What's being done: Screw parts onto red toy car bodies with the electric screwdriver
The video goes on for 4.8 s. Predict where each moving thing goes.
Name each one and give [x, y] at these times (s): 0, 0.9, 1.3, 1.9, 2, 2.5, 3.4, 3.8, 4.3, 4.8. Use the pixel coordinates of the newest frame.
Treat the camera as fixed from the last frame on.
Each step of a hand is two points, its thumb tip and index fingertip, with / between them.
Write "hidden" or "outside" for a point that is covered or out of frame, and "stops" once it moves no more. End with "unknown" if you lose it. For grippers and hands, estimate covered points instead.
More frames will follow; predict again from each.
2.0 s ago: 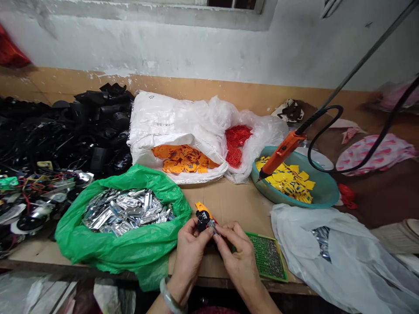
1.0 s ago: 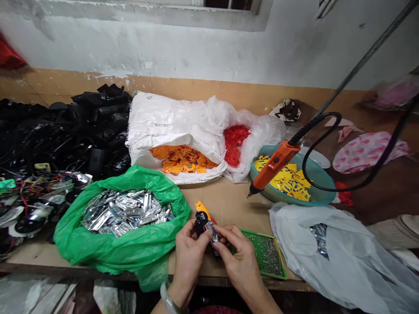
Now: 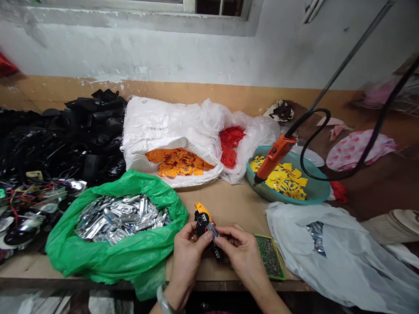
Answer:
red, black and orange toy car body: [204, 224] [211, 220] [212, 212] [201, 217] [200, 219] [207, 232] [215, 245] [216, 251] stops
orange electric screwdriver: [275, 156] [275, 156] [275, 156] [275, 156] [275, 156] [275, 156] [275, 156] [309, 183] [322, 219] [307, 221]
chrome side trim piece: [213, 230] [216, 219] [220, 213] [207, 222] [207, 226] [207, 234] [213, 244] [214, 249] stops
left hand: [215, 231]/[209, 226] [219, 225]/[218, 214] [219, 221]/[224, 212] [215, 223]/[207, 217] [211, 226]/[205, 219] [211, 231]/[208, 219] [219, 243]/[215, 236] [222, 248]/[215, 240] [222, 247]/[216, 237] [221, 251]/[215, 240]
right hand: [214, 236]/[212, 232] [219, 223]/[216, 215] [221, 215]/[220, 208] [213, 228]/[206, 219] [213, 233]/[207, 220] [213, 235]/[210, 219] [266, 185]/[284, 171] [261, 189]/[264, 179] [259, 216]/[262, 211] [255, 219]/[256, 214]

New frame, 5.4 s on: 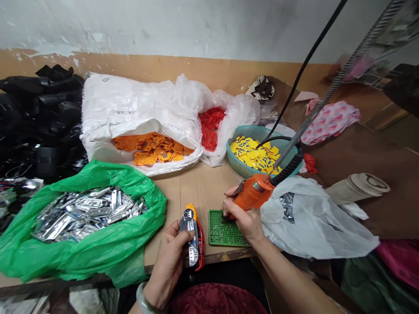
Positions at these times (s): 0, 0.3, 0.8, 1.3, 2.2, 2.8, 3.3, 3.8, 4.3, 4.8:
red, black and orange toy car body: [192, 235] [194, 237] [190, 236] [190, 237] [192, 238] [188, 227] [189, 230] [188, 229] stops
orange electric screwdriver: [253, 194] [272, 180] [237, 175] [234, 179] [235, 185] [260, 196] [253, 198] [248, 196] [247, 180] [238, 182]
chrome side trim piece: [192, 233] [194, 233] [190, 233] [191, 232] [193, 233] [189, 225] [189, 229] [188, 228] [189, 222] [189, 221]
left hand: [196, 231]/[191, 223] [197, 232]/[194, 224] [193, 233]/[192, 225] [192, 234]/[191, 228] [194, 233]/[194, 226] [191, 223]/[186, 220] [191, 225]/[187, 221] [191, 223]/[186, 222] [192, 218]/[189, 215] [191, 219]/[189, 214]
right hand: [225, 199]/[228, 194] [234, 189]/[236, 183] [200, 194]/[203, 186] [198, 194]/[200, 187] [195, 203]/[200, 198] [230, 203]/[232, 197] [224, 205]/[226, 199] [223, 204]/[225, 198] [207, 197]/[209, 188] [201, 200]/[202, 191]

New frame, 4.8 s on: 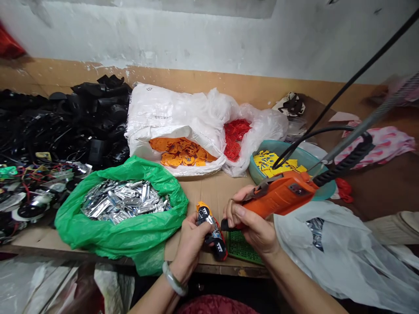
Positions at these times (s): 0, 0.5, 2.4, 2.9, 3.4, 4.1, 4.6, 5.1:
red, black and orange toy car body: [211, 230] [212, 230] [128, 250] [124, 255] [171, 227] [186, 223] stops
orange electric screwdriver: [278, 195] [277, 197] [274, 150] stops
chrome side trim piece: hidden hidden hidden [144, 208] [187, 217] [197, 215] stops
left hand: [215, 224]/[212, 219] [217, 223]/[213, 219] [117, 251]/[130, 239] [111, 248]/[125, 236] [175, 218]/[179, 213] [190, 215]/[187, 211] stops
right hand: [237, 206]/[237, 199] [234, 210]/[235, 204] [141, 195]/[143, 189] [148, 206]/[141, 205] [189, 218]/[182, 216] [203, 223]/[195, 215] [198, 222]/[193, 216] [197, 224]/[192, 218]

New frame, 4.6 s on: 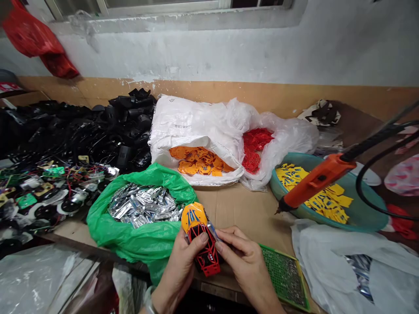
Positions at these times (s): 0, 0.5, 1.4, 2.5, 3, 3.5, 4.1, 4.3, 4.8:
red, black and orange toy car body: [200, 238] [200, 239] [202, 233] [219, 238] [226, 255] [228, 258] [232, 262] stops
orange electric screwdriver: [316, 181] [316, 181] [316, 181] [316, 181] [335, 185] [412, 270] [385, 271] [378, 267] [374, 268]
chrome side trim piece: [212, 232] [211, 232] [213, 232] [221, 236] [224, 249] [228, 254] [232, 259] stops
left hand: [206, 232]/[202, 223] [205, 231]/[200, 223] [208, 233]/[205, 222] [229, 240]/[220, 226] [235, 249]/[231, 243] unknown
right hand: [216, 241]/[210, 232] [214, 242]/[209, 234] [216, 245]/[209, 234] [226, 240]/[226, 231] [290, 188]/[311, 177] [304, 236]/[306, 227] [292, 243]/[293, 236] stops

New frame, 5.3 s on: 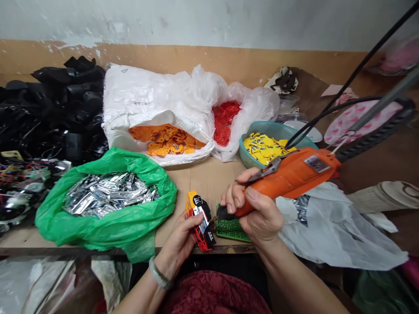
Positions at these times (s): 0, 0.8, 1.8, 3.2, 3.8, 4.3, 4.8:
orange electric screwdriver: [288, 177] [263, 185] [281, 197] [275, 200] [267, 171] [258, 174] [260, 177]
right hand: [249, 187]/[245, 180] [228, 196]/[226, 188] [249, 201]/[248, 195] [245, 203]/[246, 197] [229, 181]/[229, 175] [223, 186]/[222, 178] [222, 190]/[221, 182]

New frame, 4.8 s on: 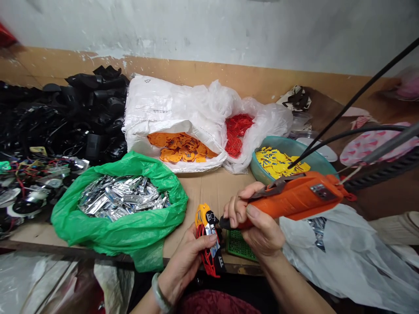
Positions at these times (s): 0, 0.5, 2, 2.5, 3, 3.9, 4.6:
red, black and orange toy car body: [209, 240] [208, 240] hidden hidden [209, 195] [202, 201] [202, 203]
orange electric screwdriver: [295, 198] [296, 201] [301, 149] stops
chrome side trim piece: [212, 240] [211, 239] hidden hidden [220, 193] hidden hidden
right hand: [250, 206]/[247, 197] [247, 211]/[245, 204] [290, 174]/[290, 170] [286, 174]/[287, 170] unknown

